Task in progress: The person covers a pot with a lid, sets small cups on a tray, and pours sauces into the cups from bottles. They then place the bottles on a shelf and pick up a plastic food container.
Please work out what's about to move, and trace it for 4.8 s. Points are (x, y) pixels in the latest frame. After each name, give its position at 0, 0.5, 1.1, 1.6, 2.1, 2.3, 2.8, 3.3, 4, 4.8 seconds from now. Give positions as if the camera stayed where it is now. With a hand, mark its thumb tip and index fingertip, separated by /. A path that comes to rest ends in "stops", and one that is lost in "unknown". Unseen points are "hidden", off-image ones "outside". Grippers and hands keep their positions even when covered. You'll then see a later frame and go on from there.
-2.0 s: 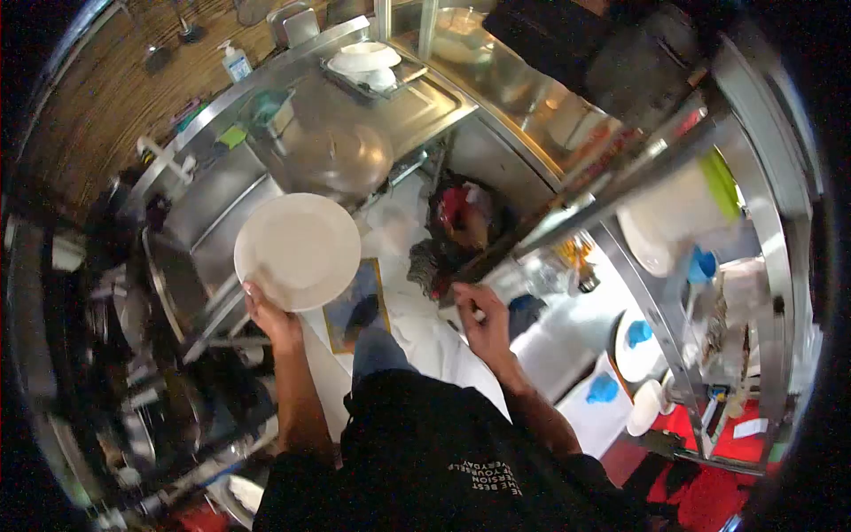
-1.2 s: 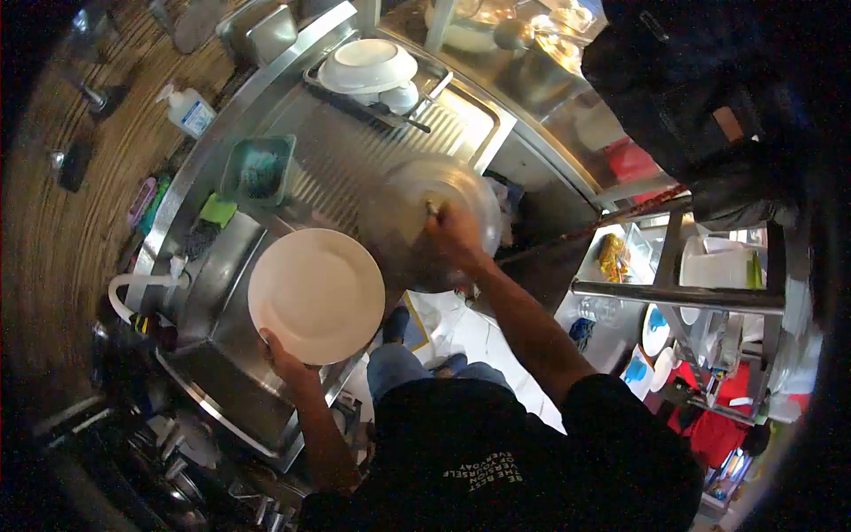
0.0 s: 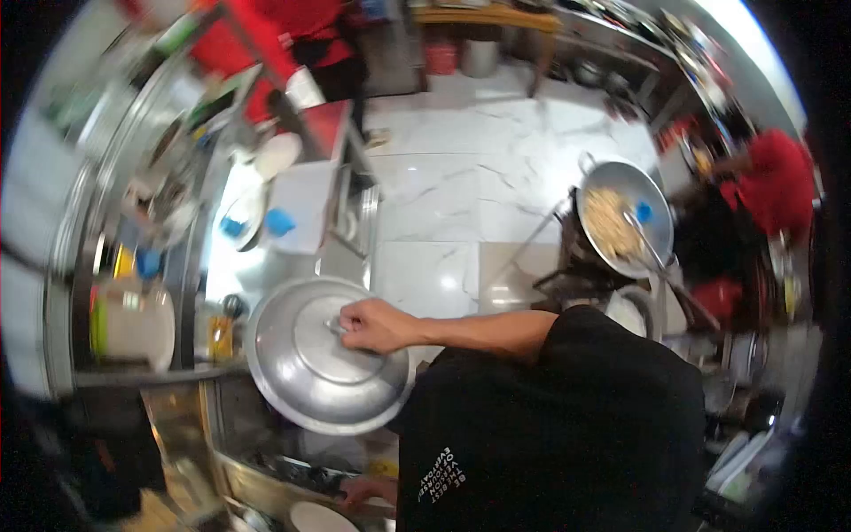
round metal pot lid: (331, 354) (598, 202) (652, 323) (642, 317) (638, 321) (638, 320) (640, 306) (640, 306) hidden hidden
left hand: (346, 455)/(339, 458) (399, 338)/(398, 337) (412, 311)/(412, 311) (403, 338)/(400, 341) (397, 330)/(395, 334) (406, 309)/(406, 312) (399, 307)/(398, 305) (479, 177)/(475, 170) (307, 159)/(306, 162) (168, 211)/(169, 217)
right hand: (346, 342)/(361, 333) (586, 215)/(588, 227) (651, 331)/(648, 343) (646, 324)/(643, 338) (643, 329)/(636, 343) (640, 332)/(633, 341) (653, 322)/(665, 337) (494, 209)/(484, 190) (353, 148)/(342, 130) (398, 145)/(398, 144)

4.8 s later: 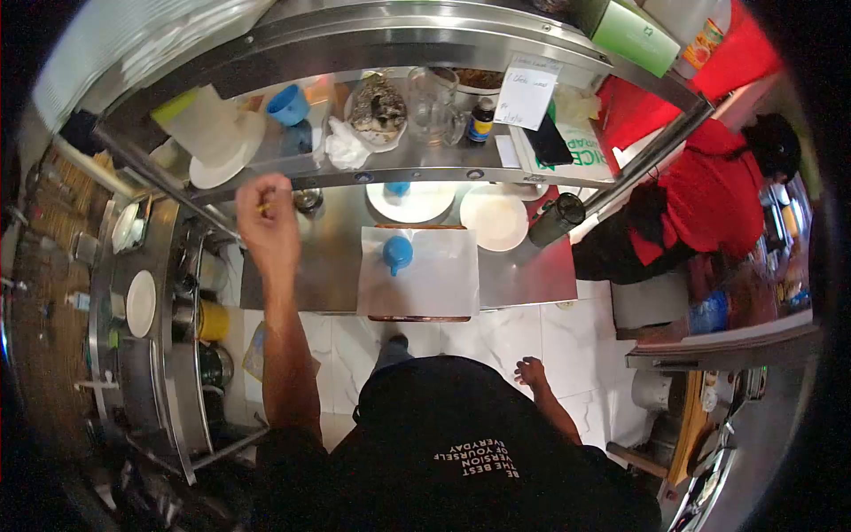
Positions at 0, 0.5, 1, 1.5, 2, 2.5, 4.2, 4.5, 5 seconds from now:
left hand: (281, 183)/(279, 183) (451, 257)/(447, 258) (480, 344)/(481, 337) (509, 334)/(515, 330) (483, 329)/(486, 323) (356, 295)/(349, 287) (479, 339)/(472, 336) (485, 337)/(479, 332) (494, 314)/(495, 301)
right hand: (516, 363)/(522, 357) (491, 368)/(495, 366) (485, 399)/(491, 397) (481, 428)/(481, 427) (513, 413)/(511, 413) (498, 394)/(499, 391) (494, 472)/(491, 471) (492, 487)/(488, 485) (469, 446)/(467, 446)

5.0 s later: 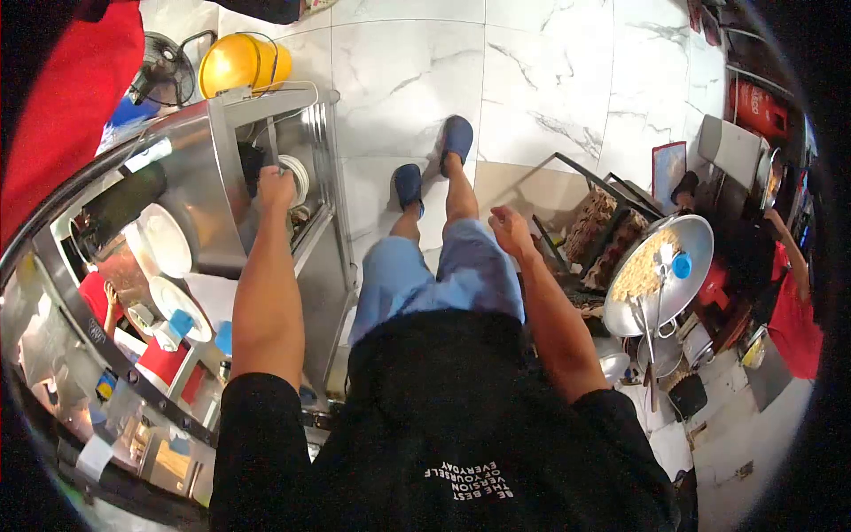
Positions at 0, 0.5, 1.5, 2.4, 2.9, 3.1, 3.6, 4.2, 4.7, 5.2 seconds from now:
small white sauce cup: hidden hidden hidden hidden (245, 156) (308, 186) (357, 316) (274, 361) (262, 343) (263, 341)
small white sauce cup: hidden hidden hidden hidden (246, 158) (307, 191) (342, 330) (265, 382) (262, 404) (242, 378)
left hand: (288, 172)/(273, 169) (239, 137)/(239, 146) (224, 139)/(221, 149) (226, 152)/(225, 155) (264, 149)/(260, 162) (325, 190)/(312, 197) (365, 339)/(342, 342) (277, 387)/(271, 391) (272, 402)/(267, 409) (261, 406)/(252, 411)
right hand: (491, 217)/(495, 211) (462, 231)/(479, 218) (471, 224)/(486, 213) (467, 221)/(479, 214) (468, 221)/(478, 212) (473, 224)/(480, 211) (340, 332)/(338, 314) (255, 369)/(260, 358) (250, 362)/(246, 349) (234, 375)/(246, 367)

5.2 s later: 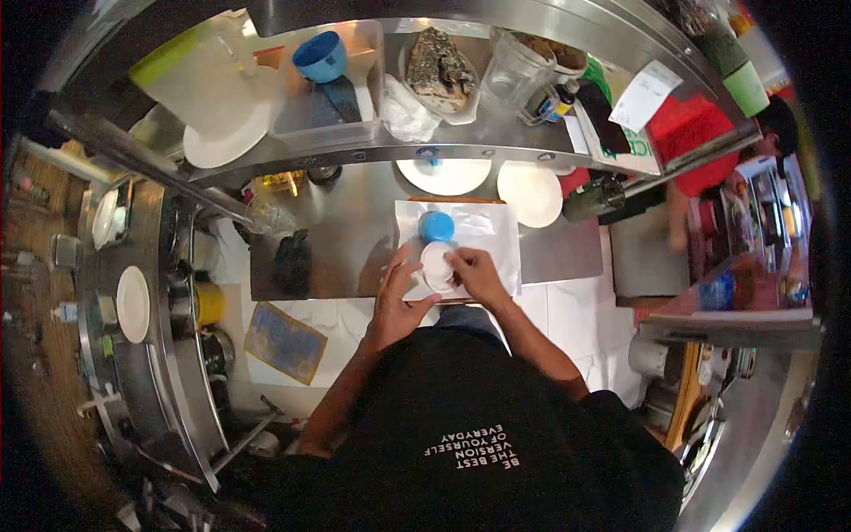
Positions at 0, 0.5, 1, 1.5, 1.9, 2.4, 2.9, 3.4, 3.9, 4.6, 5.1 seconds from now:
small white sauce cup: (439, 259) (454, 169) (450, 168) (452, 165) (451, 167) (456, 167) (439, 167) stops
left hand: (432, 293)/(418, 273) (364, 351)/(358, 351) (385, 393)/(381, 394) (366, 388)/(366, 390) (378, 401)/(378, 404) (359, 388)/(362, 388) (341, 375)/(343, 376) (337, 362)/(338, 360) (344, 312)/(338, 318) (464, 353)/(462, 357) (804, 248)/(772, 254)
right hand: (448, 253)/(448, 266) (465, 167)/(471, 164) (450, 157)/(459, 151) (438, 137)/(443, 129) (439, 139)/(444, 134) (460, 160)/(467, 161) (456, 169)/(456, 163) (495, 211)/(497, 203) (507, 366)/(512, 372) (562, 327)/(561, 328) (546, 347)/(545, 351)

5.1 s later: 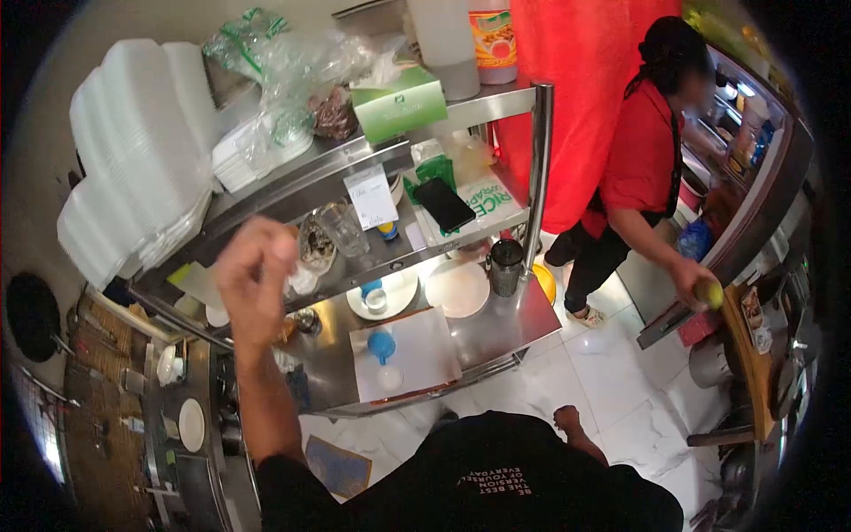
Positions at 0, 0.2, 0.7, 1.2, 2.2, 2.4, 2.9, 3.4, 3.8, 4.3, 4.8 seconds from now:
left hand: (285, 238)/(287, 265) (266, 120)/(269, 113) (326, 28)/(326, 20) (279, 322)/(279, 313) (325, 345)/(329, 346) (330, 352)/(334, 354) (332, 359)/(334, 361) (332, 360)/(334, 361) (336, 357)/(337, 358) (345, 359)/(346, 362) (342, 370)/(345, 376)
right hand: (555, 414)/(555, 418) (548, 418)/(547, 418) (546, 424)/(548, 425) (543, 201)/(545, 187) outside outside (476, 11)/(464, 1) (478, 3)/outside (473, 11)/outside (460, 17)/(448, 11) outside

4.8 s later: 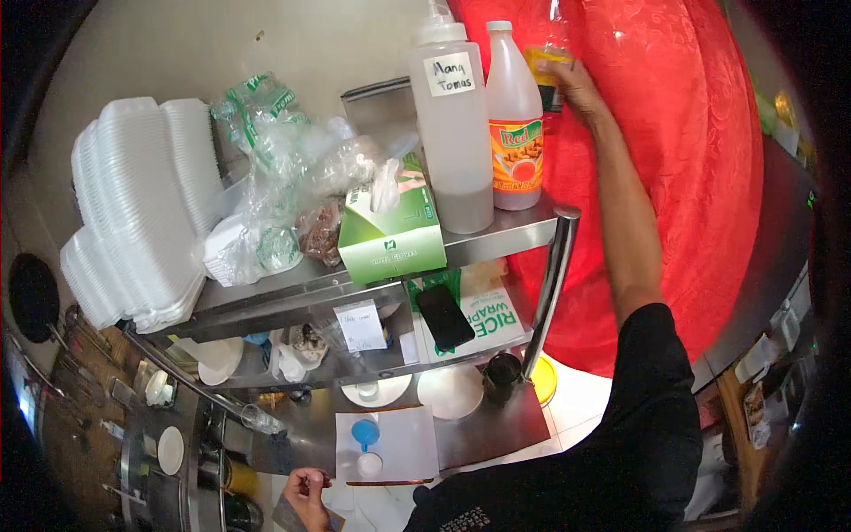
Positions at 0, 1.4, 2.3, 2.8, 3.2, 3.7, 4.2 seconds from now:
yellow-capped bottle of amber liquid: (549, 60) (378, 491) (385, 479) (376, 478) (382, 477) (413, 482) (423, 482)
left hand: (314, 474)/(317, 478) (367, 475)/(343, 461) (367, 441)/(351, 420) (365, 440)/(353, 420) (364, 437)/(348, 421) (434, 452)/(426, 427) (427, 449)/(415, 427)
right hand: (539, 62)/(530, 56) (404, 507)/(410, 477) (412, 495)/(420, 462) (402, 494)/(409, 466) (409, 494)/(413, 464) (427, 497)/(450, 468) (439, 500)/(453, 474)

